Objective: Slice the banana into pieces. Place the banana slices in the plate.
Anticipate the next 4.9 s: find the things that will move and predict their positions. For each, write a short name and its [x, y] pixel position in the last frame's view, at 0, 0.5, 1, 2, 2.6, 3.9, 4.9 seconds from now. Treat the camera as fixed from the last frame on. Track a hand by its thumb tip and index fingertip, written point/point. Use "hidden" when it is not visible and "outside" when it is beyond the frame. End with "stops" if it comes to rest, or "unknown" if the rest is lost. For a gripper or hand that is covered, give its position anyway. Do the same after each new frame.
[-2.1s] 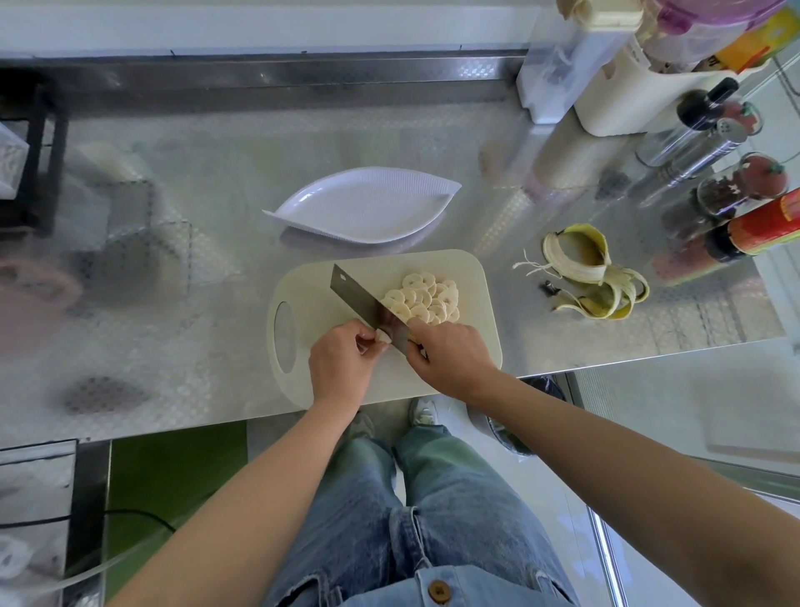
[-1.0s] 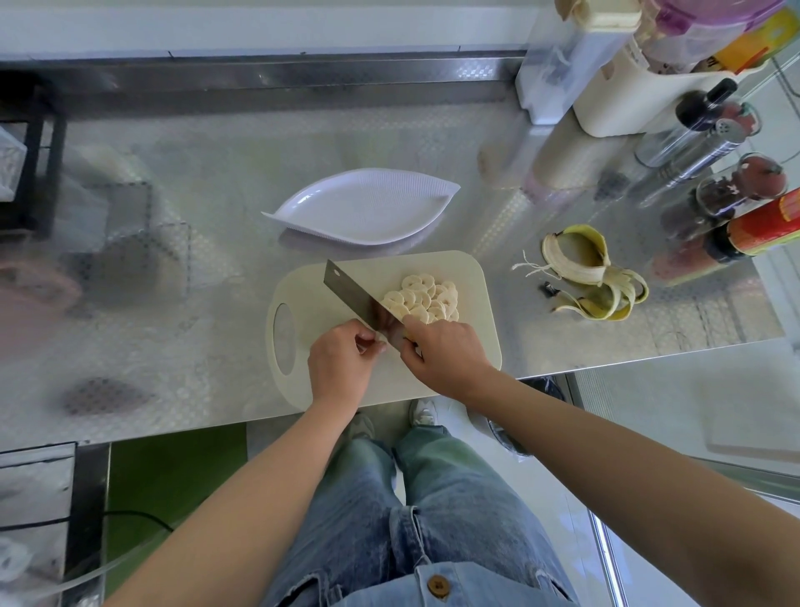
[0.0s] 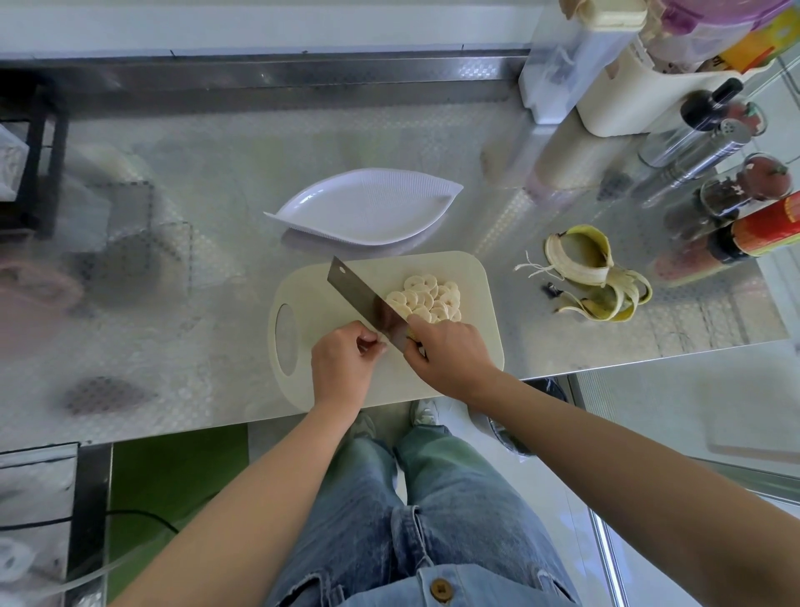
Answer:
cleaver with black handle: [381, 313] [383, 313] [379, 316] [376, 315] [380, 308] [370, 313] [408, 278]
left hand: [386, 342]/[377, 343] [387, 342]/[378, 342] [384, 342]/[375, 341] [380, 344]/[374, 344] [383, 341]/[375, 341] [373, 337]/[372, 338] [376, 287]/[383, 319]
right hand: [408, 333]/[422, 340] [410, 332]/[426, 340] [402, 335]/[419, 343] [397, 338]/[413, 345] [408, 328]/[425, 337] [396, 334]/[410, 339] [440, 307]/[450, 311]

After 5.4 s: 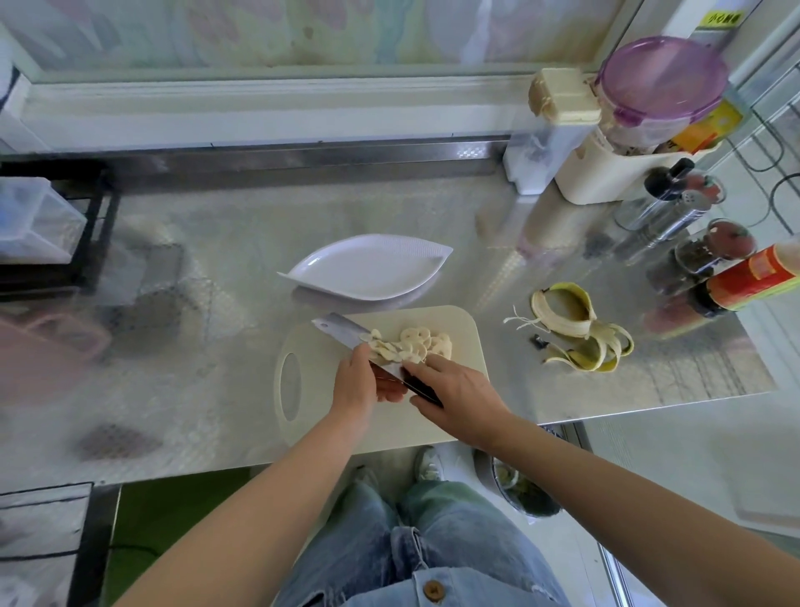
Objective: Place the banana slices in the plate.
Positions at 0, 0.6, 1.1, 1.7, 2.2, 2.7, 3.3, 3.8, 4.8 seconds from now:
cleaver with black handle: [372, 350] [360, 310] [355, 286] [347, 292] [342, 298] stops
left hand: [367, 352]/[398, 359] [374, 327]/[375, 315] [351, 287]/[349, 280] [345, 293]/[345, 282] [340, 299]/[343, 287] [337, 304]/[343, 287] [334, 305]/[342, 286] [342, 296]/[347, 288] [331, 310]/[341, 290]
right hand: [412, 392]/[404, 361] [398, 356]/[393, 321] [380, 277]/[350, 275] [361, 275]/[334, 270] [345, 281]/[320, 277] [342, 279]/[328, 272] [339, 283]/[326, 272] [336, 278]/[307, 276] [349, 279]/[348, 262]

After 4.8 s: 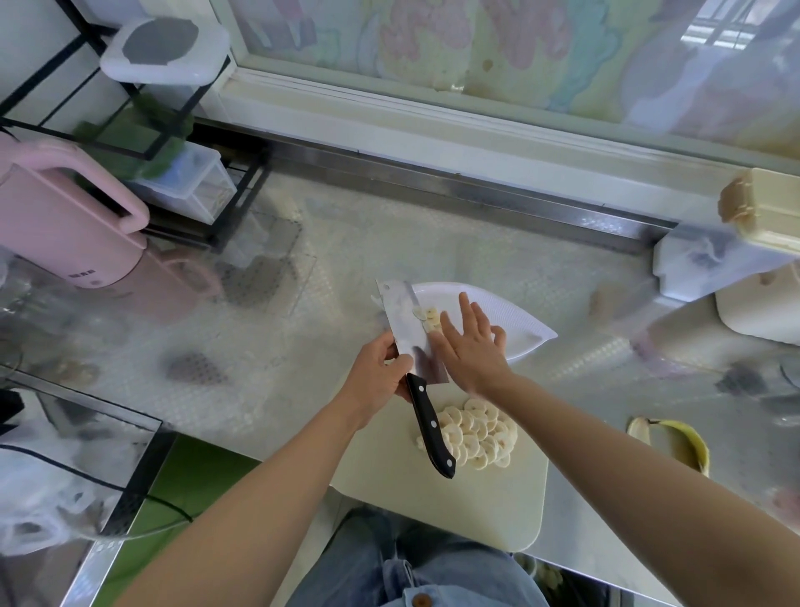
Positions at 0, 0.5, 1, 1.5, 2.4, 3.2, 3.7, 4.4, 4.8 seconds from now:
cleaver with black handle: [416, 355] [416, 351] [421, 352] [424, 351] [419, 348] [424, 345] [416, 342] [430, 340] [496, 360]
left hand: [406, 359]/[422, 342] [400, 357]/[418, 340] [412, 357]/[426, 345] [425, 357]/[425, 354] [417, 352]/[423, 346] [410, 349]/[416, 350] [406, 344]/[416, 340] [426, 338]/[429, 321] [499, 381]/[492, 342]
right hand: [435, 332]/[440, 309] [434, 327]/[436, 298] [444, 323]/[442, 313] [446, 320]/[451, 297] [470, 316]/[470, 325] [451, 305]/[435, 293] [455, 317]/[447, 314] [451, 360]/[442, 331] [499, 408]/[496, 407]

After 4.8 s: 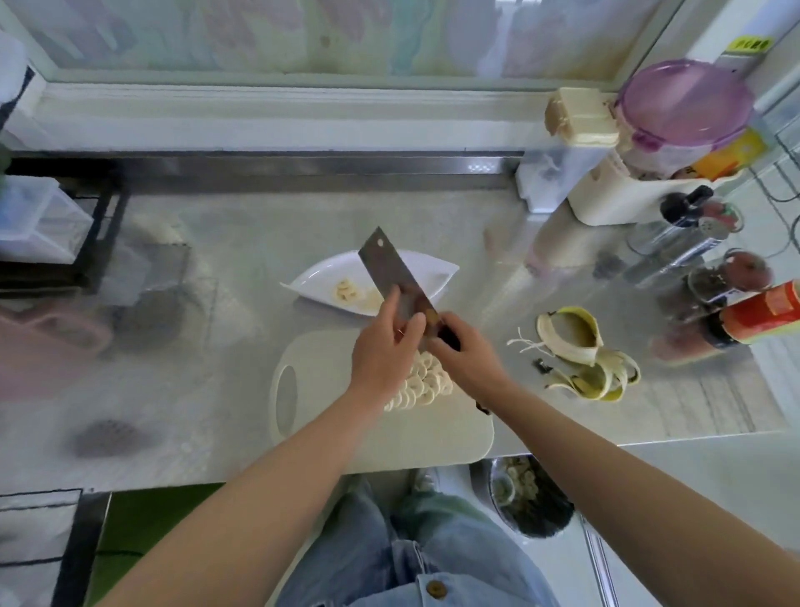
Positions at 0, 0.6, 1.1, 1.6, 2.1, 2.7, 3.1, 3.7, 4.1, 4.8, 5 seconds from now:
cleaver with black handle: [410, 297] [477, 401] [465, 401] [474, 366] [403, 295] [410, 285] [431, 282] [442, 279] [456, 285] stops
pile of banana slices: [422, 382] [422, 382] [431, 368] [438, 333] [358, 279] [362, 279] [367, 284] [406, 379] stops
left hand: [417, 313]/[403, 283] [423, 389]/[404, 347] [425, 383]/[406, 343] [410, 353]/[398, 328] [361, 304]/[360, 277] [374, 290]/[376, 270] [386, 291]/[380, 268] [395, 297]/[395, 269] [403, 295]/[397, 275] [409, 293]/[401, 269] [406, 293]/[396, 274]
right hand: [426, 337]/[423, 337] [497, 411]/[500, 437] [478, 407]/[479, 429] [490, 369]/[494, 392] [414, 295]/[425, 307] [419, 280]/[434, 288] [444, 279]/[461, 284] [456, 271]/[476, 289] [471, 280]/[490, 297] [475, 283]/[498, 301] [476, 279]/[496, 299]

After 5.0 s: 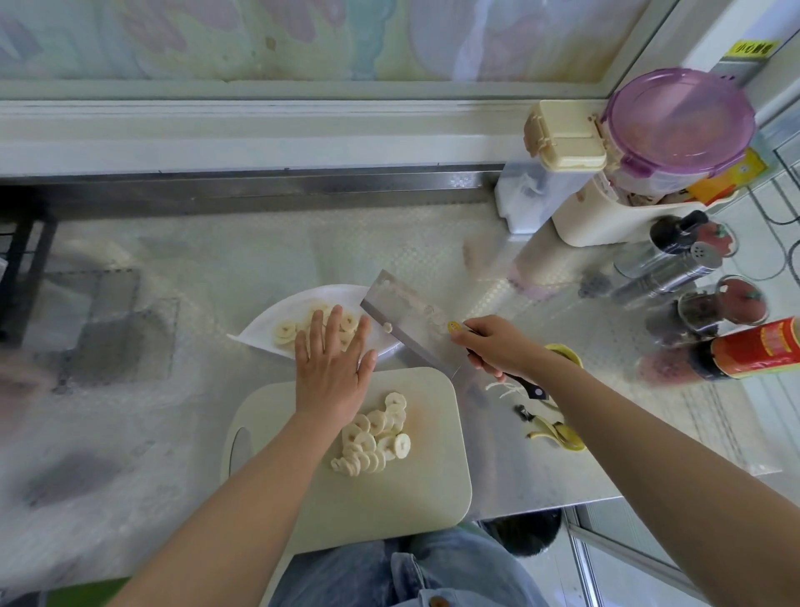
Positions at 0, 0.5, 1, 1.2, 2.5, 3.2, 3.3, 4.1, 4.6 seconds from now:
cleaver with black handle: [430, 333] [430, 329] [452, 395] [458, 422] [430, 369] [417, 344] [420, 350] [441, 340] [432, 385]
pile of banana slices: [374, 437] [374, 437] [374, 437] [380, 433] [391, 336] [372, 314] [372, 317] [327, 328] [327, 328]
left hand: [370, 346]/[362, 317] [375, 353]/[371, 325] [356, 395]/[356, 383] [370, 443]/[348, 405] [390, 401]/[392, 359] [369, 347]/[368, 326] [381, 340]/[385, 310] [378, 339]/[372, 331] [350, 377]/[345, 372]
right hand: [449, 327]/[472, 350] [448, 326]/[467, 349] [473, 399]/[494, 432] [480, 426]/[492, 456] [442, 368]/[456, 396] [434, 345]/[453, 373] [433, 351]/[455, 376] [459, 346]/[474, 375] [455, 393]/[466, 423]

